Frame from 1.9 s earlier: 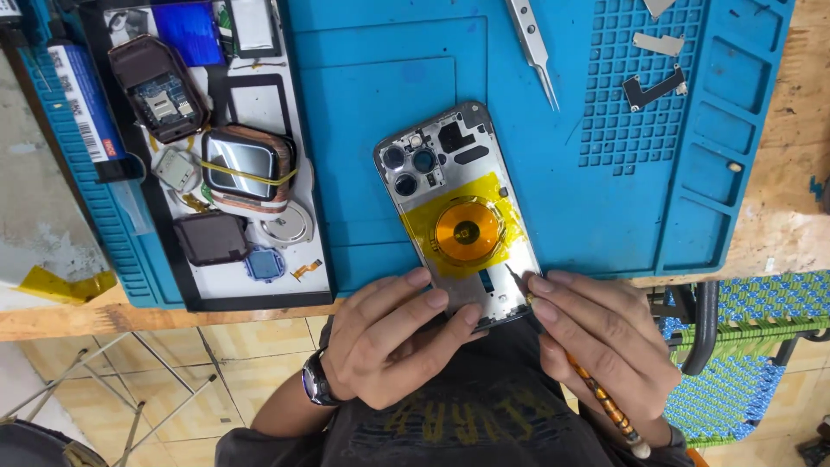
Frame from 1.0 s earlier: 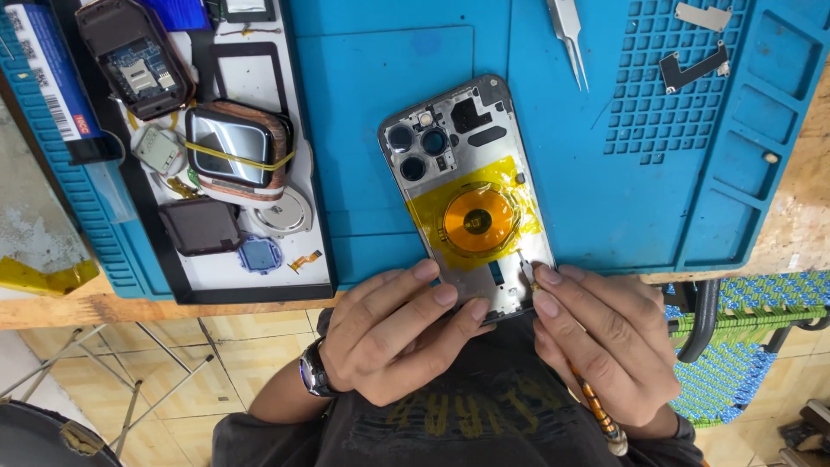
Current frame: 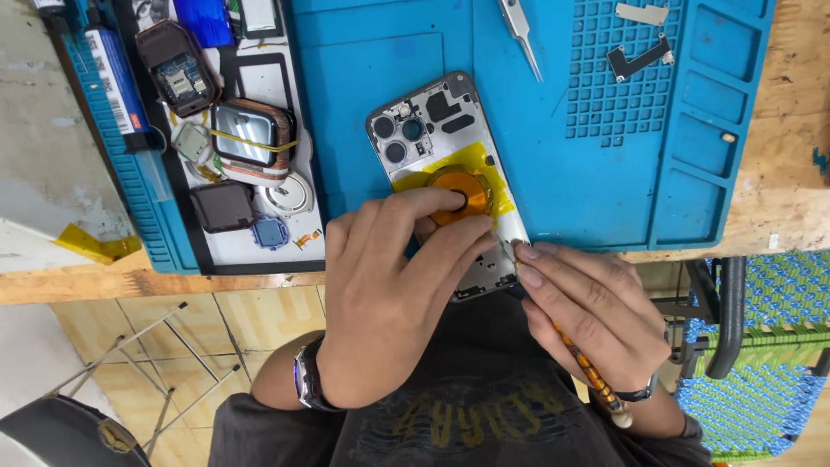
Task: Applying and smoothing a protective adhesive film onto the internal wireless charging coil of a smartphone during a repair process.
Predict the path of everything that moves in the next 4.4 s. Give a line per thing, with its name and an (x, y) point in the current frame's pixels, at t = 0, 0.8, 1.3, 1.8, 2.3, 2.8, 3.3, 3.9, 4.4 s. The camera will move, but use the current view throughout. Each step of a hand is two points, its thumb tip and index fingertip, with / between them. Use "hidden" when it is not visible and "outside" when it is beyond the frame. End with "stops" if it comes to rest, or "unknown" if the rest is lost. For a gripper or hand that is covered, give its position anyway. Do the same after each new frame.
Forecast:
craft knife with orange patterned handle: (565, 340) (573, 336) (568, 333) (567, 331) (548, 322) (549, 317) (544, 319) (584, 321) (564, 335)
left hand: (488, 236)/(484, 221) (489, 233)/(481, 224) (502, 203)/(489, 193) (453, 227)/(438, 228) (463, 228)/(469, 216) (455, 219)/(465, 206) (462, 218)/(465, 204) (487, 228)/(487, 207) (488, 208)/(482, 210)
right hand: (523, 301)/(522, 273) (523, 293)/(523, 266) (525, 294)/(521, 268) (524, 279)/(520, 258) (507, 274)/(514, 253) (514, 272)/(513, 257) (505, 277)/(514, 249) (537, 302)/(546, 248) (541, 333)/(536, 273)

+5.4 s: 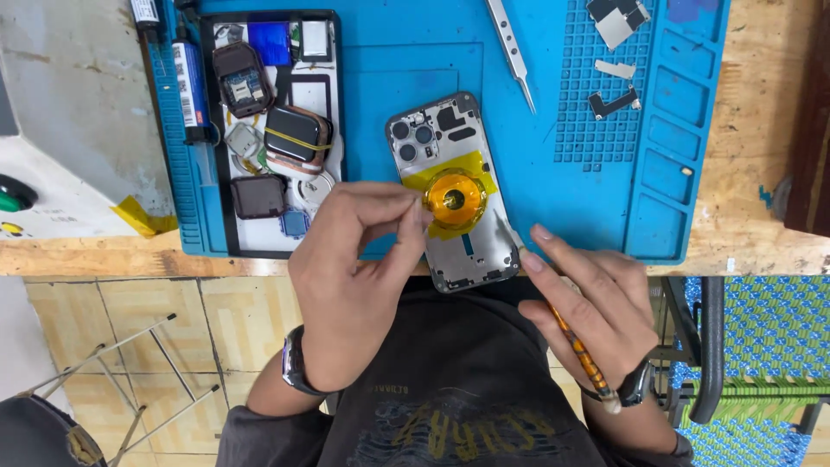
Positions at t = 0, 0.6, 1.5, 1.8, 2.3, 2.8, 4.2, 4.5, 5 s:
smartphone with exposed charging coil: (453, 192) (444, 175) (456, 187) (462, 189) (460, 197) (457, 212) (444, 207) stops
craft knife with orange patterned handle: (559, 317) (534, 286) (572, 303) (590, 327) (530, 300) (523, 305) (559, 280) (548, 279) (533, 286)
strip of excess yellow film: (485, 179) (471, 152) (479, 158) (484, 160) (481, 174) (478, 191) (464, 172) stops
left hand: (416, 210)/(408, 209) (447, 164)/(449, 145) (507, 193)/(489, 192) (506, 190)/(487, 191) (487, 179)/(471, 187) (445, 147)/(434, 157) (463, 152)/(452, 167) (444, 142)/(459, 160) (448, 157)/(459, 163)
right hand: (521, 307)/(526, 258) (501, 258)/(504, 232) (535, 293)/(540, 245) (557, 336)/(558, 264) (478, 302)/(505, 300) (427, 308)/(502, 296) (527, 252)/(541, 227) (511, 250)/(510, 224) (498, 251)/(486, 231)

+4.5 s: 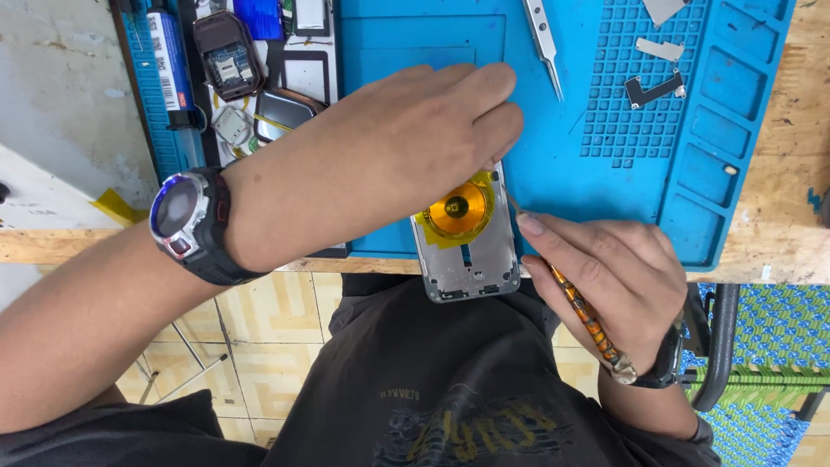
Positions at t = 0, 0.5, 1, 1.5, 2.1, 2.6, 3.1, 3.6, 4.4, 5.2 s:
smartphone with exposed charging coil: (458, 205) (458, 206) (457, 205) (456, 205) (452, 192) (456, 190) (463, 185) stops
craft knife with orange patterned handle: (568, 288) (550, 296) (551, 296) (552, 292) (524, 345) (503, 338) (515, 336) (518, 340) (510, 338) (511, 335)
strip of excess yellow film: (485, 173) (483, 172) (480, 175) (416, 247) (324, 349) hidden hidden hidden hidden hidden
left hand: (457, 132)/(474, 153) (461, 148)/(474, 157) (478, 152)/(479, 165) (479, 140)/(472, 148) (322, 345)/(282, 337) (372, 321)/(392, 326) (466, 302)/(421, 242) (461, 300)/(423, 245) stops
right hand: (528, 253)/(528, 225) (513, 255)/(501, 233) (508, 252)/(502, 231) (507, 252)/(504, 230) (485, 320)/(485, 298) (481, 306)/(463, 283) (477, 301)/(464, 275) stops

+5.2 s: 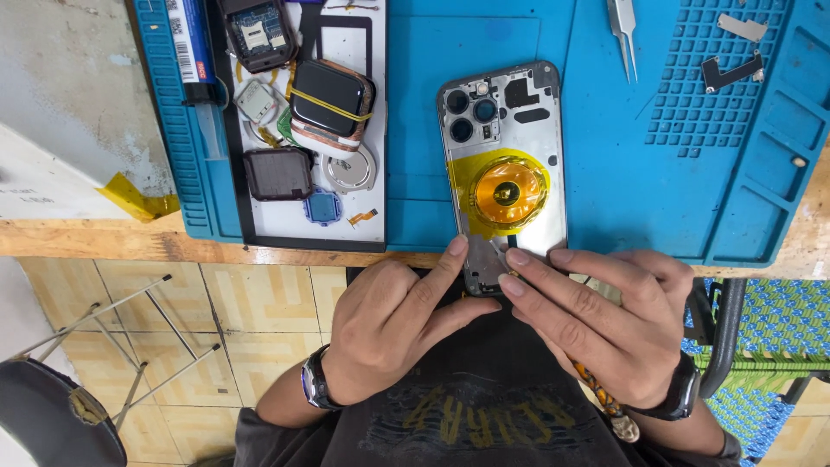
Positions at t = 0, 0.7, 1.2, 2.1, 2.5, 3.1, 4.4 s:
craft knife with orange patterned handle: (562, 344) (568, 348) (566, 340) (618, 348) (614, 346) (557, 347) (596, 360)
left hand: (489, 299)/(460, 245) (488, 303)/(461, 249) (487, 304)/(460, 250) (499, 244)/(481, 244) (458, 242)/(446, 235) (463, 262)/(448, 236) (464, 253)/(455, 232)
right hand: (522, 302)/(509, 278) (520, 302)/(508, 279) (532, 297)/(504, 272) (552, 311)/(552, 289) (549, 308)/(548, 287) (513, 295)/(496, 276) (545, 329)/(539, 289)

